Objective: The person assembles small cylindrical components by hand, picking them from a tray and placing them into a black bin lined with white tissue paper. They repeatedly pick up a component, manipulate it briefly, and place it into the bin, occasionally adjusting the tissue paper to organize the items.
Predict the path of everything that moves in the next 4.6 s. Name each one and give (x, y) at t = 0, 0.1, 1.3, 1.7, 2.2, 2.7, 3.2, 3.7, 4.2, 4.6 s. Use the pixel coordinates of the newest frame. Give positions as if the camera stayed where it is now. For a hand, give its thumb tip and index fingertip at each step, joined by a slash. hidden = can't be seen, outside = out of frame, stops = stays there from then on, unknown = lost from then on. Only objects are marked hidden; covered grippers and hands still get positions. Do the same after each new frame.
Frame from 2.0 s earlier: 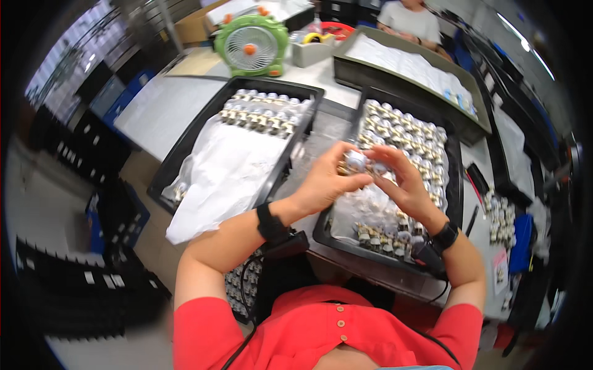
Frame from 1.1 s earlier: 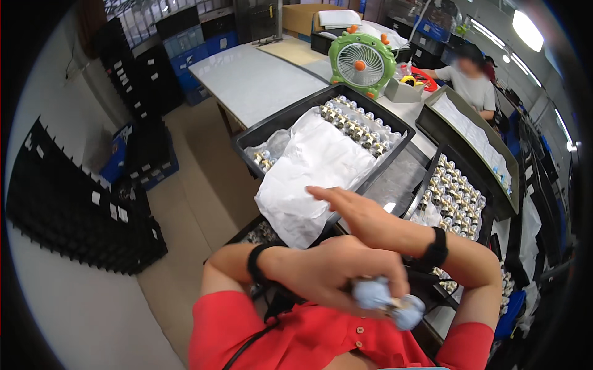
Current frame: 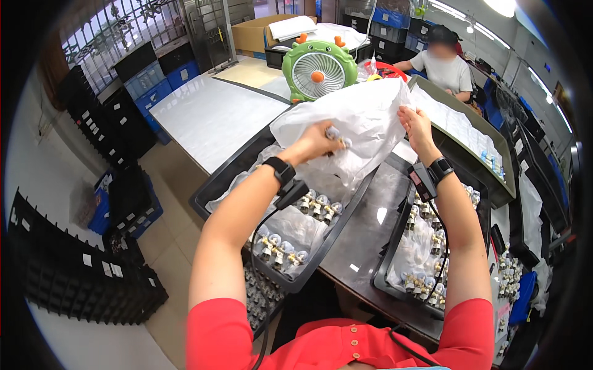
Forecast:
white tissue paper sheet: (357, 125) (359, 126) (356, 140) (356, 140) (349, 141) (352, 141) stops
pair of small white-and-gold figurines: (337, 139) (334, 128) (314, 152) (277, 151) stops
left hand: (345, 146)/(339, 137) (342, 135)/(337, 127) (320, 163)/(320, 151) (278, 161)/(279, 151) (280, 147)/(278, 140) (288, 135)/(287, 133) (269, 133)/(269, 129) (311, 165)/(320, 158) (272, 157)/(265, 151) (273, 146)/(266, 142)
right hand: (404, 107)/(404, 105) (405, 107)/(408, 106) (334, 162)/(325, 141) (320, 170)/(312, 145) (326, 159)/(322, 131) (331, 177)/(326, 165) (416, 199)/(408, 181) (439, 204)/(436, 195) (439, 211)/(435, 201) (435, 214)/(432, 204)

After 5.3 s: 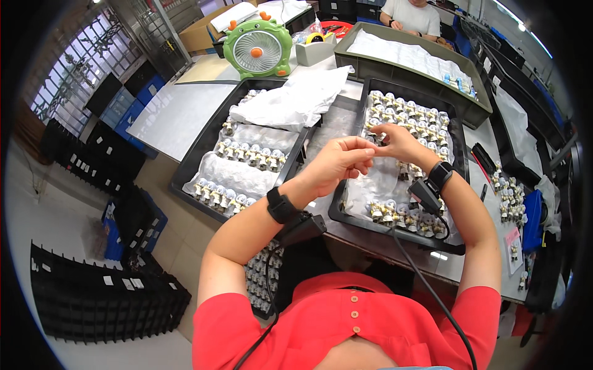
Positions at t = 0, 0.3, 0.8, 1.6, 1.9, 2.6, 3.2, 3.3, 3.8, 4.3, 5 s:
small white-and-gold figurine: (379, 140) (376, 148) (375, 132) (368, 141) (368, 143) (370, 145) (365, 147) (365, 146) (365, 146) (355, 145) (242, 121)
left hand: (371, 149)/(376, 151) (370, 150)/(372, 143) (374, 156)/(366, 121) (363, 141)/(368, 129) (357, 138)/(368, 130) (355, 141)/(364, 136) (368, 159)/(371, 135) (364, 156)/(372, 134) (358, 141)/(373, 135) (360, 139)/(359, 140) (248, 128)/(236, 124)
right hand: (374, 153)/(372, 130) (376, 160)/(371, 136) (381, 155)/(378, 104) (368, 169)/(377, 112) (368, 171)/(377, 111) (369, 171)/(378, 114) (365, 171)/(373, 120) (365, 170)/(373, 118) (367, 172)/(368, 128) (397, 160)/(398, 146) (394, 147)/(392, 133)

